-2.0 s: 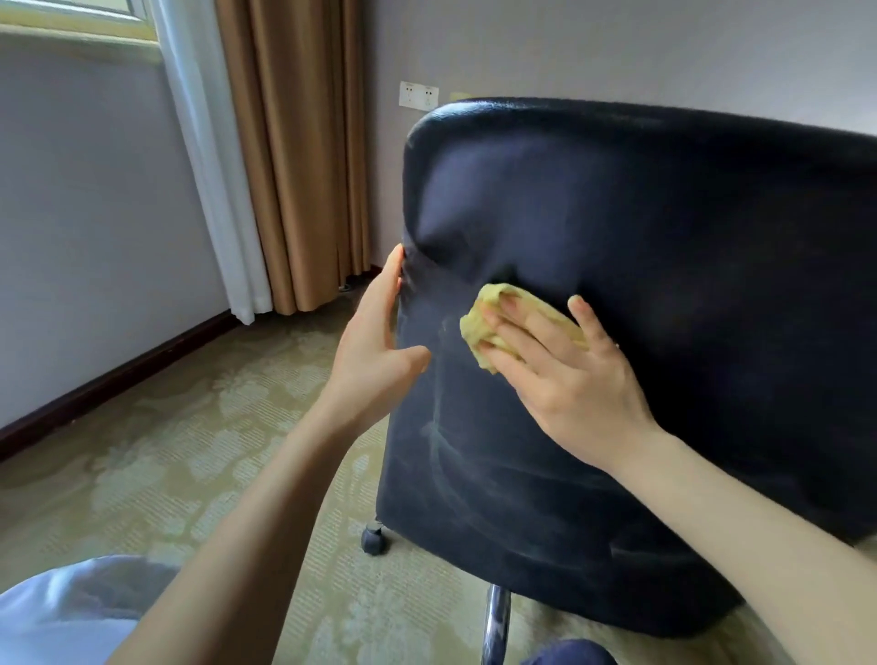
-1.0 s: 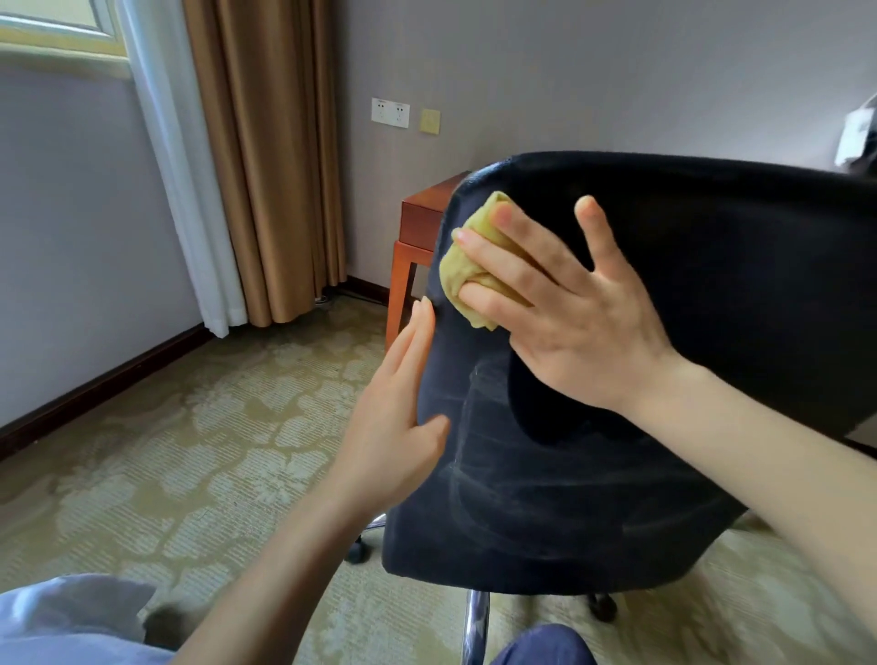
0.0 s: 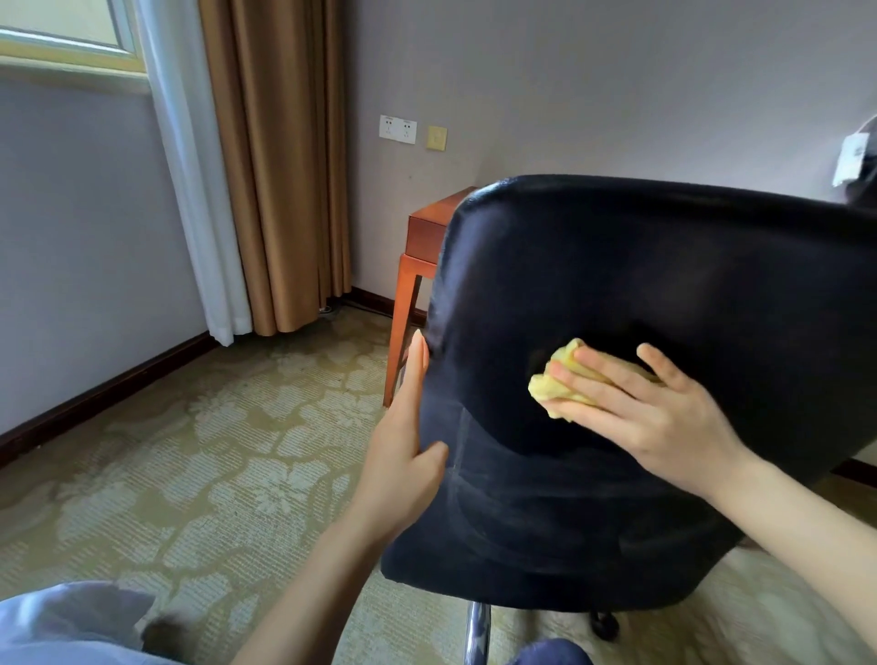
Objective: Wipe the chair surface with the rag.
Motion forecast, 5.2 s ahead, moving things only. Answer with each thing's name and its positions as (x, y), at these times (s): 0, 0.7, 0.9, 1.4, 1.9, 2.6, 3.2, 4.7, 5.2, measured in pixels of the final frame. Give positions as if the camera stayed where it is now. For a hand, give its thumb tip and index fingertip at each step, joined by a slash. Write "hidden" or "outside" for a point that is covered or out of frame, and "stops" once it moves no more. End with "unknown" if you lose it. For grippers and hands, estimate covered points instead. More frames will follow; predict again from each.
yellow rag: (569, 381) (411, 314) (404, 365) (532, 433) (550, 289) (592, 484) (611, 330) (602, 421) (667, 521)
black office chair: (617, 387) (592, 364) (585, 361) (598, 369) (590, 359) (603, 359) (599, 347) (598, 356) (589, 351)
left hand: (429, 445)/(419, 335) (388, 479)/(385, 391) (377, 467)/(373, 377) (432, 422)/(441, 321) (417, 407)/(430, 300) (508, 415)/(466, 328) (483, 410)/(467, 322) (529, 460)/(502, 368) (515, 453)/(491, 363)
right hand: (593, 382)/(547, 367) (414, 328)/(403, 321) (419, 388)/(388, 361) (550, 440)/(511, 429) (557, 299)/(526, 288) (656, 503)/(578, 469) (607, 341)/(578, 324) (601, 434)/(570, 410) (682, 527)/(640, 506)

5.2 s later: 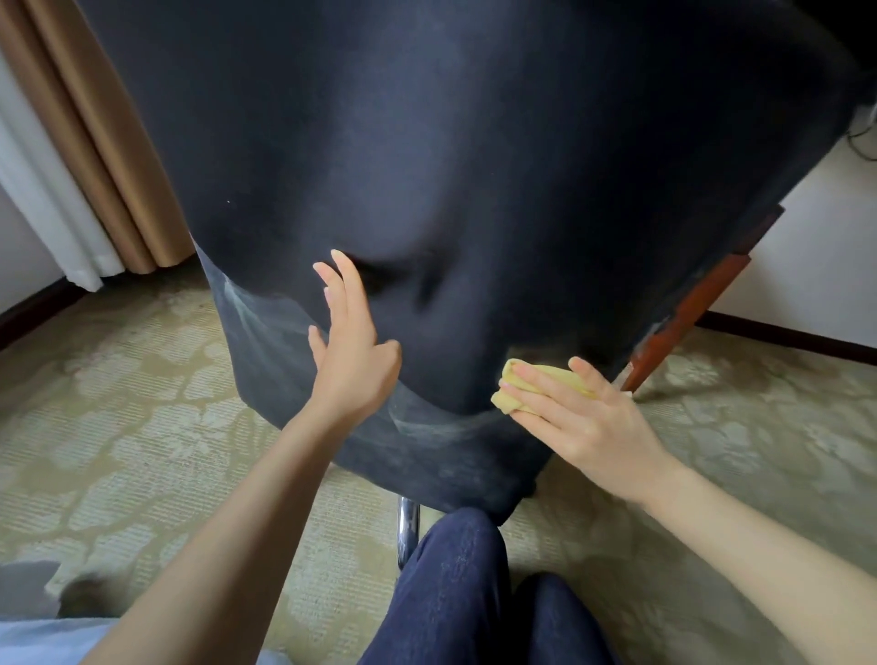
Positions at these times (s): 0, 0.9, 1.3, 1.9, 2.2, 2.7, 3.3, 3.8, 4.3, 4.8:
yellow rag: (534, 387) (557, 414) (581, 364) (376, 253) (408, 305) (522, 296) (238, 165) (195, 275) (299, 360) (362, 288)
black office chair: (445, 219) (458, 227) (458, 222) (453, 207) (442, 210) (463, 205) (457, 200) (396, 213) (397, 249) (432, 239)
left hand: (379, 346)/(334, 247) (372, 342)/(330, 244) (379, 343)/(334, 244) (343, 359)/(337, 256) (339, 388)/(351, 292) (303, 364)/(229, 289) (299, 408)/(246, 337) (262, 407)/(229, 332) (282, 417)/(238, 359) (295, 421)/(252, 365)
right hand: (548, 389)/(510, 377) (567, 410)/(532, 402) (582, 366)/(548, 357) (378, 271)/(356, 257) (417, 313)/(385, 300) (540, 299)/(500, 298) (236, 177)/(210, 181) (198, 297)/(214, 284) (315, 370)/(292, 366) (374, 287)/(365, 296)

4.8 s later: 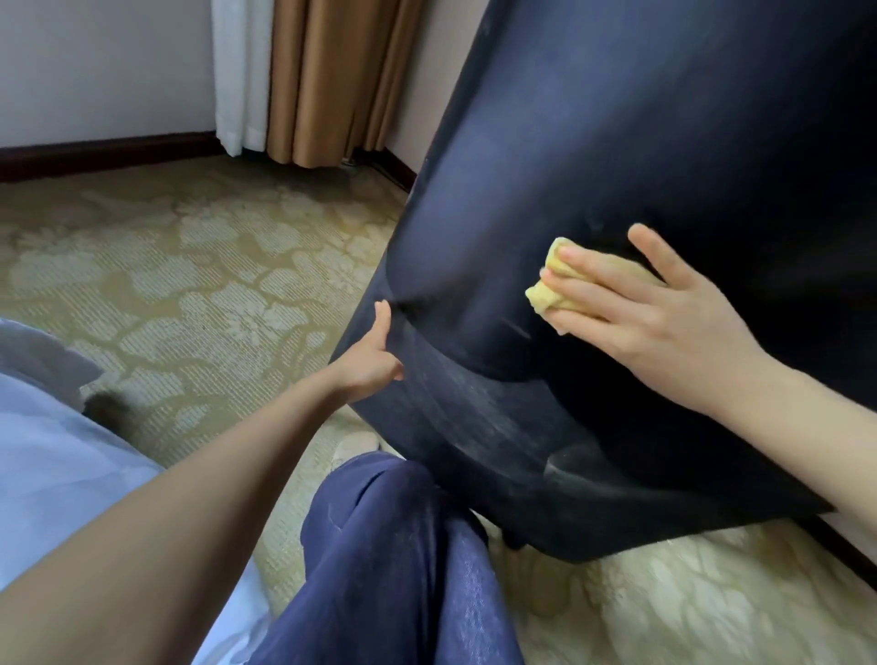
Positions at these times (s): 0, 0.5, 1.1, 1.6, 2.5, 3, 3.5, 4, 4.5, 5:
yellow rag: (575, 282) (396, 165) (440, 355) (568, 292) (546, 447) (617, 343) (461, 359) (552, 497) (674, 433) (572, 466)
black office chair: (630, 267) (586, 269) (578, 262) (617, 262) (613, 271) (636, 282) (585, 299) (605, 297) (639, 311) (602, 317)
left hand: (401, 368)/(383, 295) (385, 365)/(382, 289) (387, 329)/(397, 247) (399, 320)/(470, 234) (424, 330)/(463, 229) (435, 352)/(495, 268) (414, 320)/(487, 260) (424, 340)/(470, 251) (477, 436)/(544, 357) (475, 428)/(533, 352)
right hand: (600, 288)/(564, 290) (381, 189)/(369, 174) (450, 384)/(437, 372) (572, 307)/(547, 297) (562, 463)/(540, 444) (631, 354)/(594, 342) (462, 394)/(449, 368) (576, 524)/(552, 499) (687, 447)/(646, 422) (576, 481)/(555, 455)

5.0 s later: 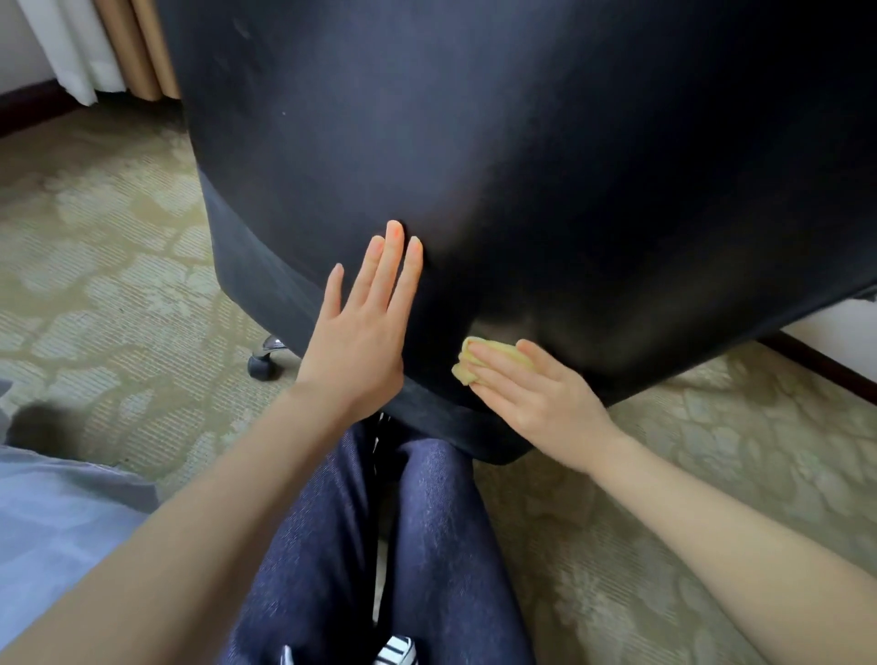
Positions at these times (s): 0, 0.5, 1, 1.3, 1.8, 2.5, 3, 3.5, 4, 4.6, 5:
yellow rag: (491, 361) (612, 383) (610, 348) (535, 403) (507, 461) (449, 477) (387, 477) (401, 454) (298, 321) (217, 175) (318, 277)
black office chair: (493, 178) (500, 162) (496, 170) (486, 196) (486, 201) (506, 171) (506, 171) (506, 171) (506, 171) (506, 171) (456, 201)
left hand: (369, 346)/(404, 239) (371, 348)/(402, 240) (379, 346)/(405, 240) (376, 346)/(402, 242) (390, 356)/(405, 243) (427, 422)/(442, 428) (361, 427)/(380, 435) (380, 452)/(364, 403) (226, 322)/(183, 275) (150, 275)/(128, 222) (240, 280)/(219, 189)
right hand: (498, 376)/(471, 354) (634, 391)/(597, 387) (603, 353)/(577, 340) (545, 408)/(519, 392) (510, 477)/(488, 470) (465, 468)/(475, 399) (424, 476)/(403, 438) (445, 413)/(403, 396) (312, 270)/(270, 275) (203, 216)/(198, 201) (293, 321)/(273, 312)

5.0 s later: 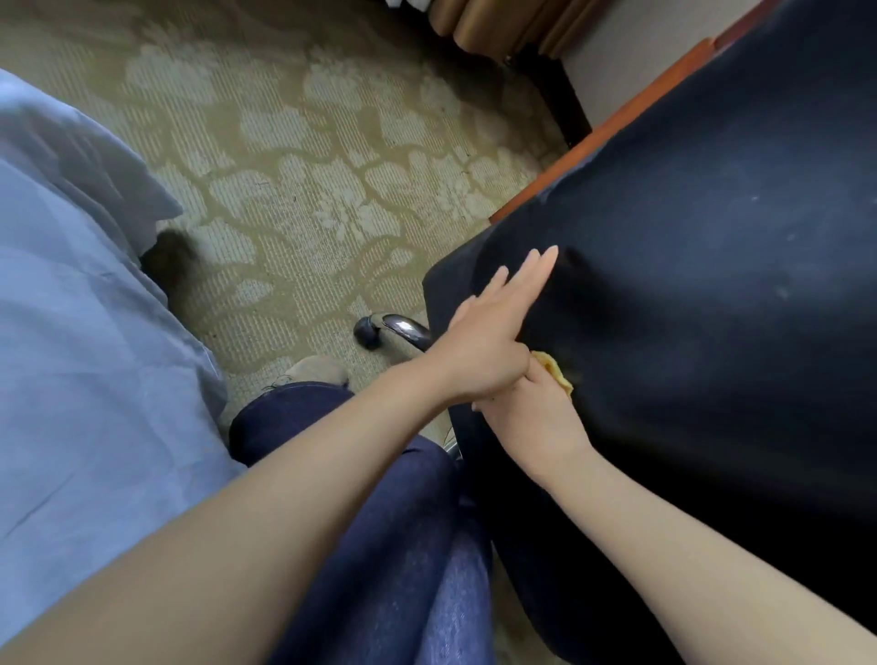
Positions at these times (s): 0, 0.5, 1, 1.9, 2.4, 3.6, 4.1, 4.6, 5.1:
yellow rag: (548, 372) (701, 387) (543, 198) (529, 443) (701, 284) (489, 428) (624, 512) (524, 370) (539, 559)
black office chair: (685, 350) (732, 346) (662, 356) (676, 351) (718, 349) (638, 355) (692, 385) (684, 392) (678, 421)
left hand: (500, 347)/(553, 246) (472, 344)/(530, 257) (381, 339)/(398, 260) (479, 331)/(537, 247) (473, 332)/(544, 254) (412, 363)/(471, 291) (434, 369)/(543, 339) (414, 338)/(497, 311) (457, 445)/(589, 439)
right hand: (494, 396)/(474, 363) (668, 425)/(640, 402) (500, 251)/(500, 228) (505, 492)/(495, 448) (649, 294)/(623, 284) (466, 468)/(456, 434) (603, 532)/(591, 517) (489, 407)/(481, 367) (551, 609)/(531, 575)

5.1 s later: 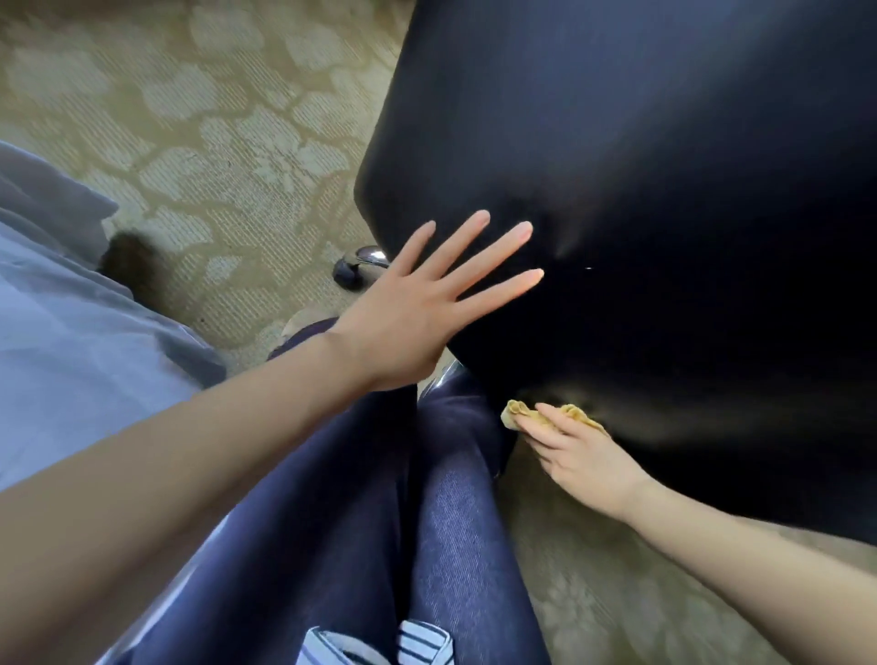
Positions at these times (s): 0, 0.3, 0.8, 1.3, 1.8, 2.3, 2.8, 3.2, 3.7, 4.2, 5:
yellow rag: (548, 417) (644, 416) (735, 166) (556, 339) (601, 460) (716, 422) (573, 383) (588, 486) (686, 415) (562, 325) (683, 430)
black office chair: (630, 226) (687, 224) (746, 236) (682, 256) (675, 268) (725, 252) (701, 263) (677, 272) (714, 273) (718, 261) (718, 261)
left hand: (408, 315)/(529, 265) (438, 336)/(552, 286) (433, 324)/(532, 243) (453, 372)/(498, 281) (498, 383)/(530, 256) (495, 338)/(526, 216) (475, 372)/(622, 333) (465, 369)/(604, 328) (467, 360)/(613, 338) (403, 362)/(459, 331) (495, 380)/(562, 357)
right hand: (568, 455)/(544, 433) (652, 453)/(632, 433) (627, 231)/(614, 195) (536, 375)/(516, 332) (607, 495)/(582, 461) (732, 461)/(679, 429) (528, 399)/(511, 358) (599, 521)/(577, 499) (682, 459)/(657, 429) (559, 364)/(537, 331) (672, 467)/(650, 440)

